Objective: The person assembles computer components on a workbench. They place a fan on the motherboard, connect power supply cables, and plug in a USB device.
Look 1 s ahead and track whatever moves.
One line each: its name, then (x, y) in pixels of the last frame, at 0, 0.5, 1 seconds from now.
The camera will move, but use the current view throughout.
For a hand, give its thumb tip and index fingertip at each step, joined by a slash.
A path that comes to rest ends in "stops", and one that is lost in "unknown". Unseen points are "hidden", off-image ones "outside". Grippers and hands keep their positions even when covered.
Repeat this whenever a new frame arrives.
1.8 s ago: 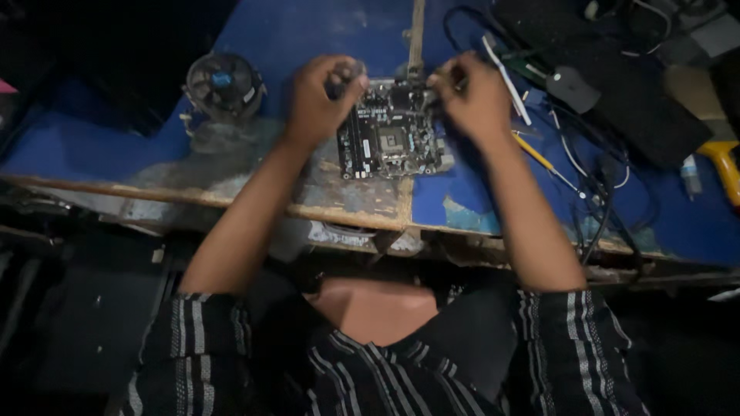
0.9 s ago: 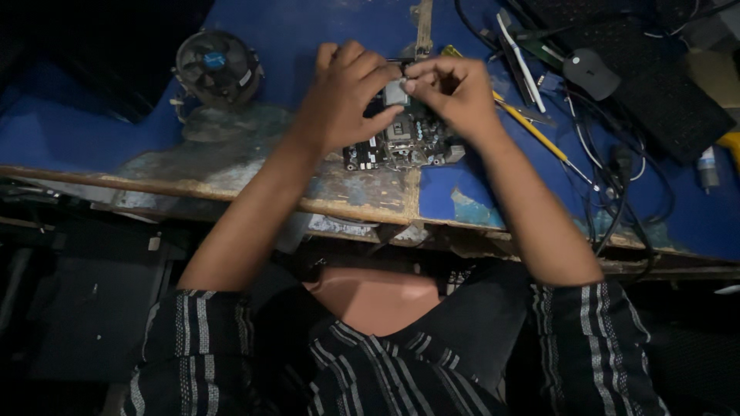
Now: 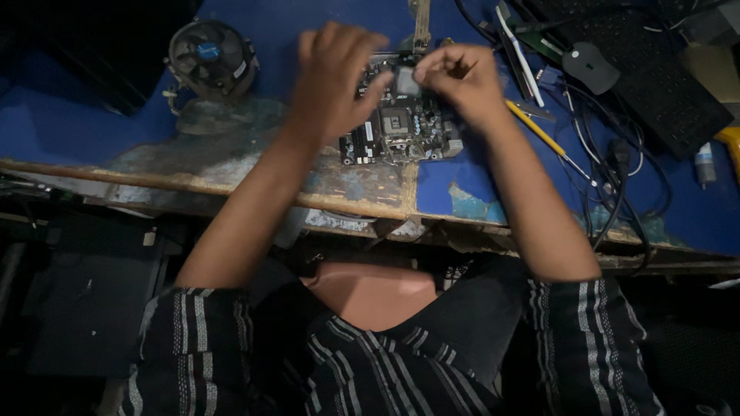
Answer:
small square silver CPU chip: (408, 81) (415, 60) (457, 43)
black motherboard: (398, 111) (400, 110) (402, 85)
left hand: (386, 78)/(378, 40) (364, 66)/(335, 50) (370, 54)/(332, 13)
right hand: (425, 77)/(420, 73) (431, 55)/(430, 58) (479, 40)/(481, 35)

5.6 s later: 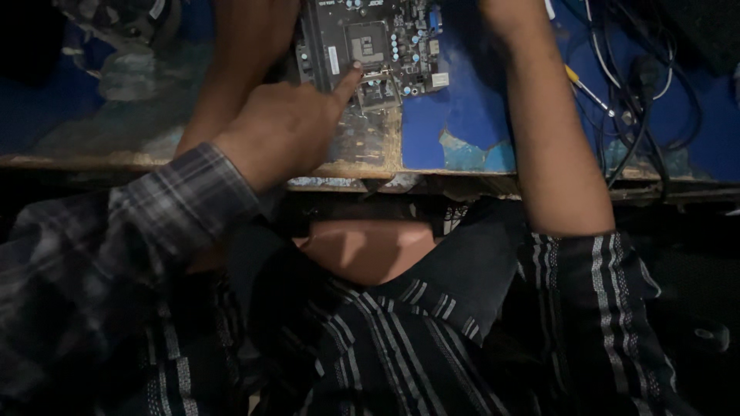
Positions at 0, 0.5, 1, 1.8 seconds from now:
small square silver CPU chip: hidden hidden (378, 24) (368, 48)
left hand: (304, 127)/(349, 67) (311, 120)/(355, 66) outside outside

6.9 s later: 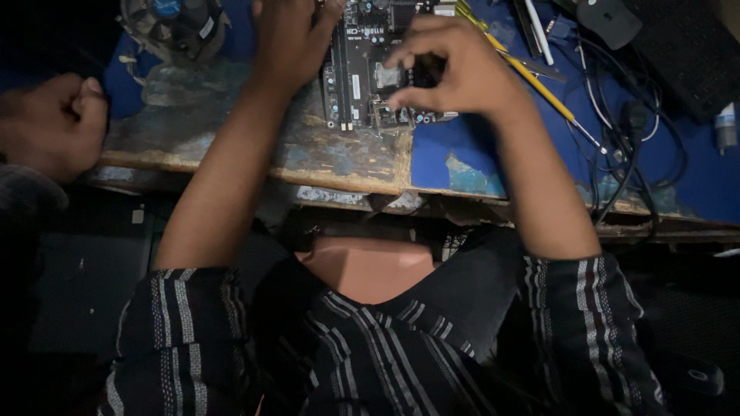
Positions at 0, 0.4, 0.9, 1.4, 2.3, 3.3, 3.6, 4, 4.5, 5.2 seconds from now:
right hand: (394, 110)/(395, 73) (410, 135)/(404, 108) (393, 64)/(400, 46) (421, 29)/(435, 12) (429, 35)/outside (410, 67)/(407, 55) (405, 71)/(403, 61) (405, 68)/(406, 60) (404, 63)/(405, 57) (414, 59)/(402, 51)

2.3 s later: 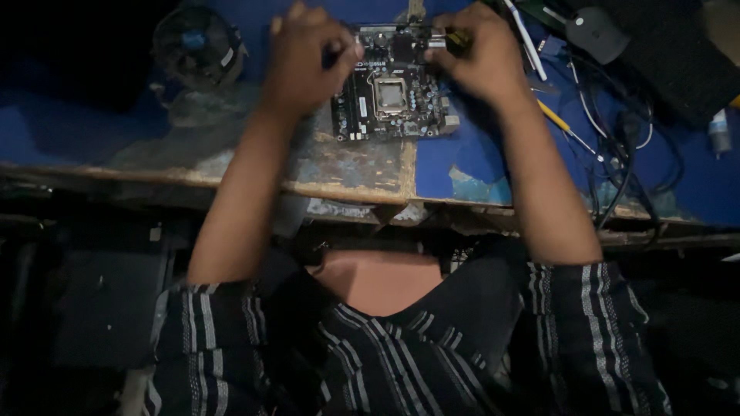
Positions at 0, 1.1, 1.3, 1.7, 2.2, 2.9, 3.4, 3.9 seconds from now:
left hand: (355, 55)/(345, 48) (378, 130)/(380, 116) (377, 129)/(380, 114) (378, 96)/(377, 91) (373, 75)/(355, 7) (371, 71)/(359, 0) (367, 76)/(358, 4) (371, 63)/(353, 4)
right hand: (430, 58)/(439, 25) (413, 88)/(410, 77) (409, 91)/(406, 82) (408, 89)/(409, 81) (408, 84)/(408, 79) (417, 80)/(405, 73) (415, 81)/(403, 73) (435, 52)/(432, 43)

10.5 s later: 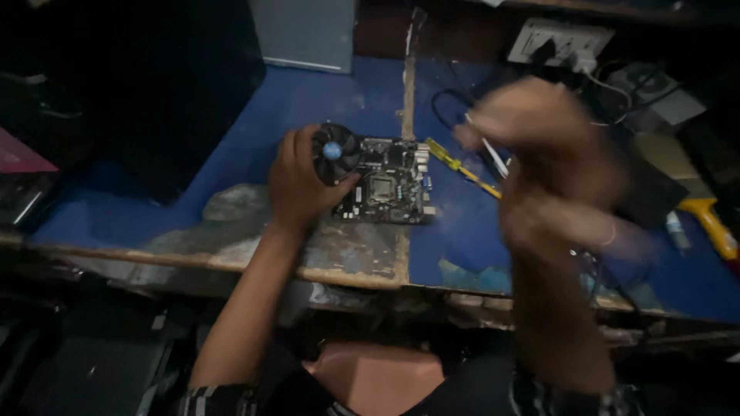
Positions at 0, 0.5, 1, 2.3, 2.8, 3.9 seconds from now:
round black CPU cooler fan with heatsink: (333, 154) (334, 153) (339, 154) (343, 155) (345, 154) (377, 134)
left hand: (355, 177)/(318, 129) (355, 178)/(318, 127) (360, 182)/(316, 125) (341, 195)/(304, 133) (335, 191)/(296, 132) (279, 174)/(271, 142)
right hand: (543, 224)/(467, 132) (398, 165)/(406, 125) (349, 188)/(366, 134) (341, 185)/(365, 123) (341, 183)/(364, 122) (393, 148)/(388, 122)

